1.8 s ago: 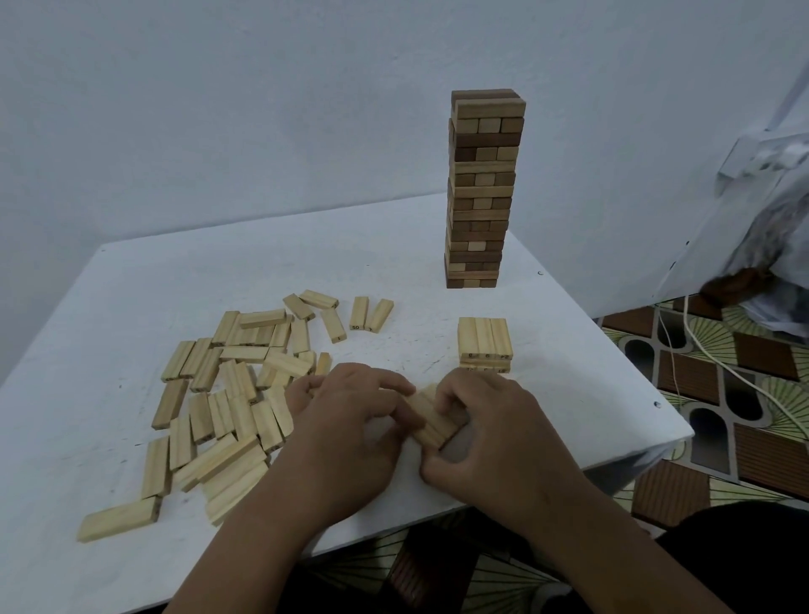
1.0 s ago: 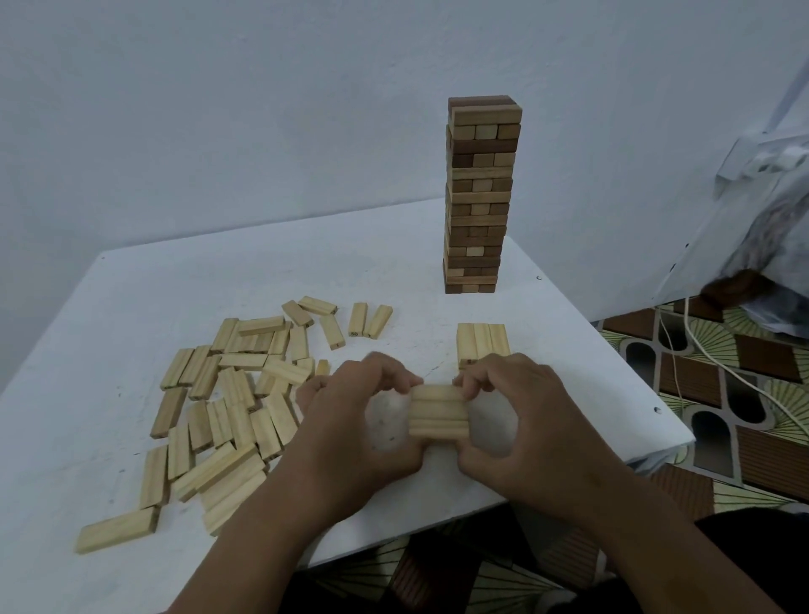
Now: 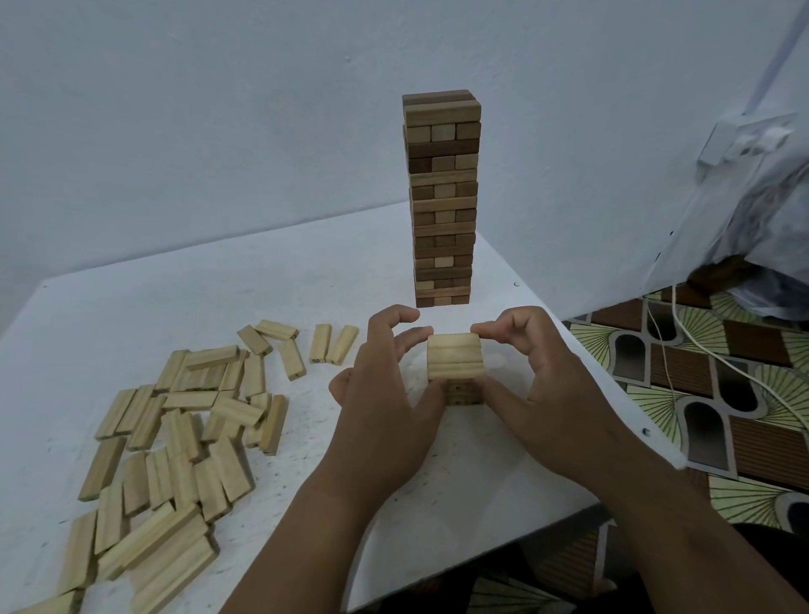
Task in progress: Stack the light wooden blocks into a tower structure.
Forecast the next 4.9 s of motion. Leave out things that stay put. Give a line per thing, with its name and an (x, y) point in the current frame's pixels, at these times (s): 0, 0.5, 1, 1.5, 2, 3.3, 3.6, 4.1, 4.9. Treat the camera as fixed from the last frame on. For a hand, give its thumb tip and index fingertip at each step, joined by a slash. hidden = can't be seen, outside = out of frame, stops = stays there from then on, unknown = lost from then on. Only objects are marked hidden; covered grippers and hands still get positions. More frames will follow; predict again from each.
row of three light wooden blocks: hidden hidden hidden hidden hidden (433, 465) (434, 477) (433, 467) (451, 347)
left hand: (464, 374)/(426, 306) (462, 389)/(418, 301) (432, 398)/(415, 330) (434, 395)/(416, 329) (401, 376)/(396, 318) (404, 496)/(423, 483) (404, 518)/(413, 454) (429, 517)/(418, 426) (446, 371)/(440, 300)
right hand: (468, 385)/(485, 330) (470, 384)/(488, 316) (454, 400)/(485, 322) (455, 395)/(480, 323) (445, 363)/(468, 304) (439, 505)/(435, 507) (441, 531)/(427, 457) (434, 516)/(430, 426) (455, 370)/(461, 286)

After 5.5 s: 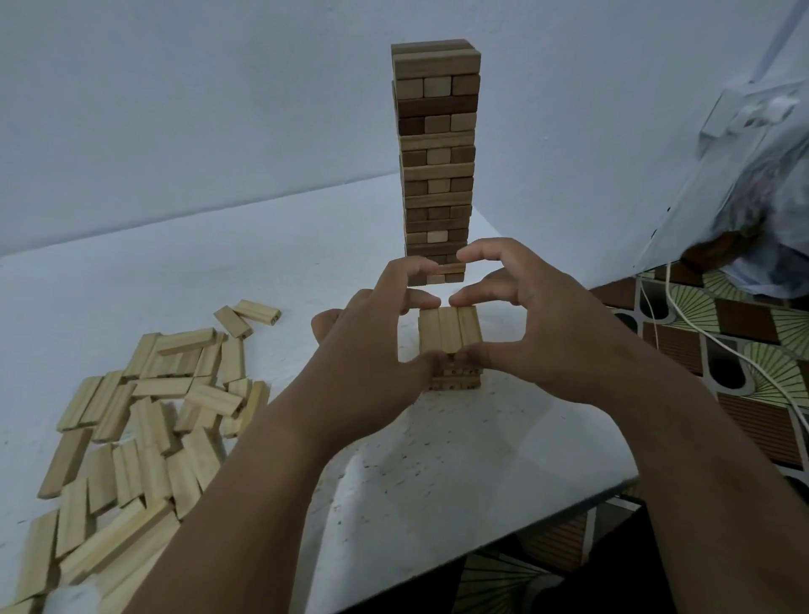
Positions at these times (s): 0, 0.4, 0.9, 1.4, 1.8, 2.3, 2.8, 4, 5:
row of three light wooden blocks: hidden hidden hidden hidden hidden hidden (344, 449) (402, 456) (397, 459)
left hand: (452, 357)/(436, 266) (448, 359)/(434, 267) (402, 353)/(389, 264) (175, 499)/(187, 440) (199, 509)/(199, 476) (232, 493)/(252, 464) (229, 476)/(262, 444) (384, 482)/(387, 463) (384, 480)/(387, 480)
right hand: (450, 357)/(456, 258) (451, 360)/(456, 264) (414, 337)/(416, 274) (258, 450)/(226, 412) (272, 445)/(263, 411) (282, 465)/(246, 453) (333, 487)/(335, 475) (428, 475)/(413, 470) (383, 521)/(408, 476)

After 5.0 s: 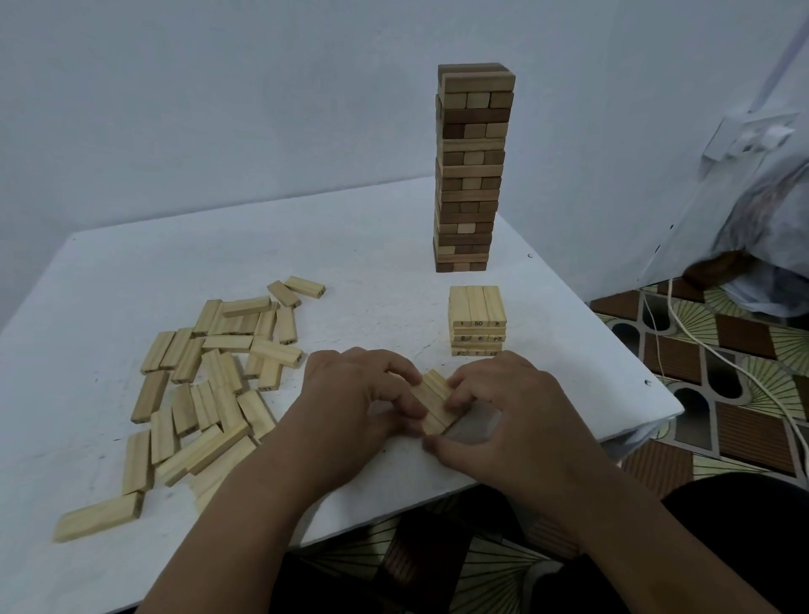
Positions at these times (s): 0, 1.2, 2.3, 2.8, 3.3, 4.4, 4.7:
row of three light wooden blocks: (435, 401) (474, 307) (478, 297) stops
pile of loose light wooden blocks: (211, 386) (211, 386) (211, 386) (211, 386) (211, 386) (210, 378) (239, 361)
left hand: (422, 420)/(425, 418) (477, 335)/(453, 277) (457, 321)/(431, 242) (462, 321)/(440, 272) (419, 315)/(402, 251) (251, 426)/(206, 352) (265, 398)/(244, 340)
right hand: (426, 443)/(444, 415) (483, 340)/(519, 280) (504, 303)/(516, 260) (494, 321)/(505, 268) (492, 296)/(515, 242) (254, 310)/(250, 309) (322, 330)/(312, 322)

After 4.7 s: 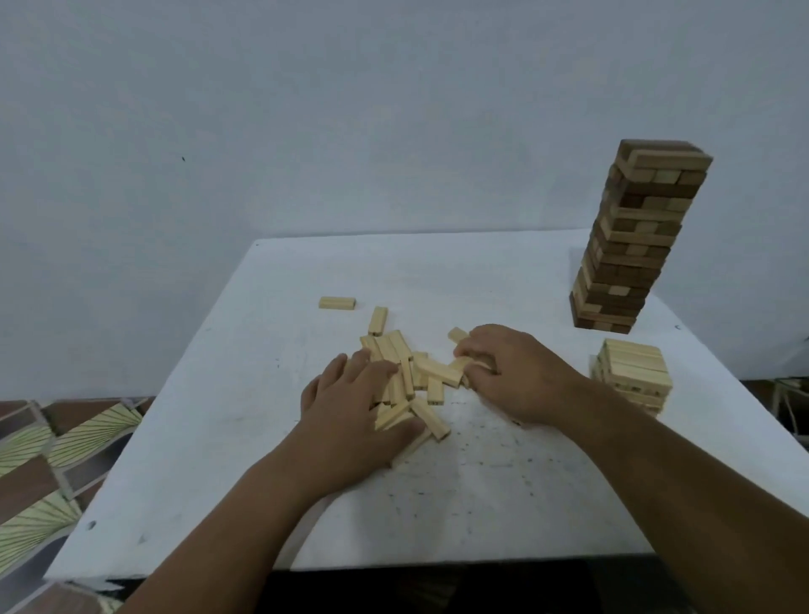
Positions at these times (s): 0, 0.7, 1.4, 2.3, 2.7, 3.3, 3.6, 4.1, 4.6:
row of three light wooden blocks: hidden hidden hidden hidden hidden (546, 420) (576, 443) (599, 456) (601, 459)
pile of loose light wooden blocks: (404, 377) (393, 390) (453, 397) (421, 381) stops
left hand: (422, 415)/(403, 358) (368, 319)/(365, 317) (484, 324)/(488, 341) (462, 386)/(494, 396) (468, 386)/(498, 396) (486, 396)/(507, 405) (519, 424)/(546, 428) (579, 464)/(590, 400) (570, 465)/(578, 437)
right hand: (467, 362)/(454, 353) (443, 360)/(433, 349) (519, 406)/(517, 372) (513, 421)/(533, 360) (498, 416)/(520, 367) (511, 430)/(523, 371) (563, 471)/(562, 399) (591, 487)/(601, 401) (606, 509)/(619, 429)

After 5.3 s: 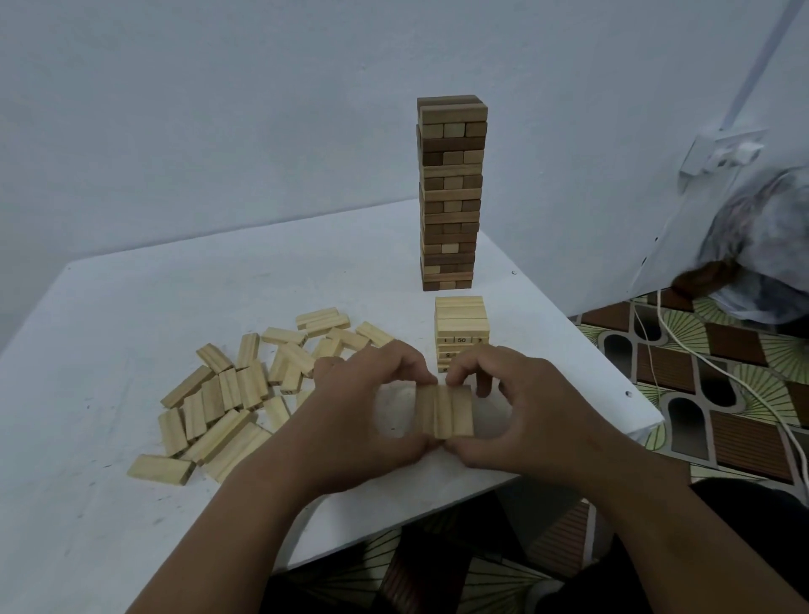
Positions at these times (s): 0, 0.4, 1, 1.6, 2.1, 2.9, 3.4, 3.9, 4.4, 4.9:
row of three light wooden blocks: (444, 411) (459, 337) (462, 305) stops
left hand: (440, 436)/(429, 380) (460, 367)/(445, 309) (459, 324)/(459, 256) (452, 329)/(444, 248) (449, 321)/(432, 238) (320, 387)/(337, 369) (345, 398)/(332, 394) (368, 412)/(357, 395) (360, 424)/(368, 395) (376, 425)/(370, 405)
right hand: (448, 446)/(446, 385) (464, 372)/(474, 309) (466, 324)/(477, 278) (481, 330)/(483, 278) (481, 322)/(485, 267) (359, 402)/(355, 391) (386, 372)/(369, 324) (381, 413)/(373, 391) (383, 421)/(378, 406) (404, 428)/(392, 429)

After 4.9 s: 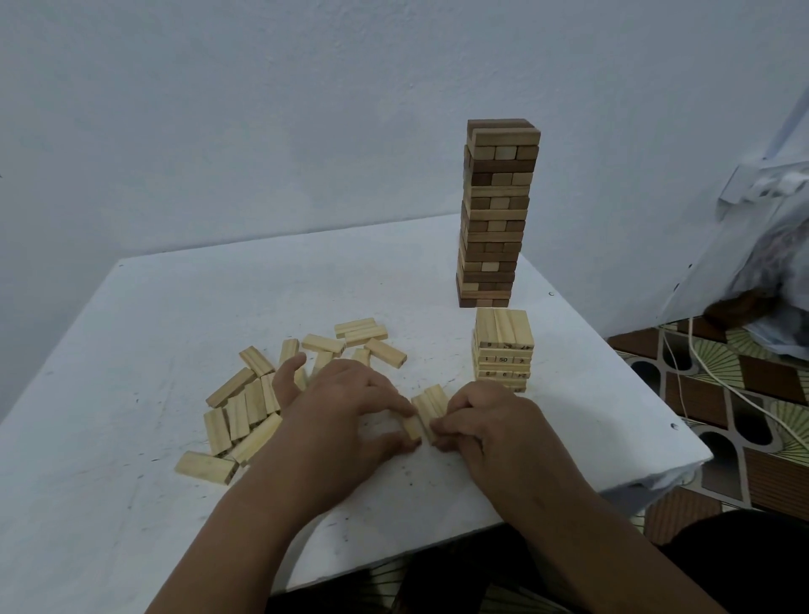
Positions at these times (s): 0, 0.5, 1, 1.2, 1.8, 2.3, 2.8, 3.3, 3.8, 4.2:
row of three light wooden blocks: (426, 414) (430, 420) (432, 420) (432, 420) (431, 418) (431, 418) (430, 416) (433, 415) (443, 444) (445, 442)
left hand: (417, 439)/(411, 418) (410, 433)/(412, 433) (412, 432)/(413, 426) (410, 434)/(412, 426) (408, 431)/(413, 425) (404, 421)/(411, 423) (400, 418)/(412, 418) (408, 431)/(411, 421) (432, 474)/(424, 444) (432, 471)/(429, 411)
right hand: (443, 445)/(430, 444) (445, 442)/(433, 443) (416, 454)/(434, 442) (434, 445)/(432, 439) (437, 439)/(435, 446) (424, 444)/(433, 447) (428, 438)/(434, 445) (417, 443)/(440, 443) (454, 475)/(462, 427) (458, 475)/(464, 425)

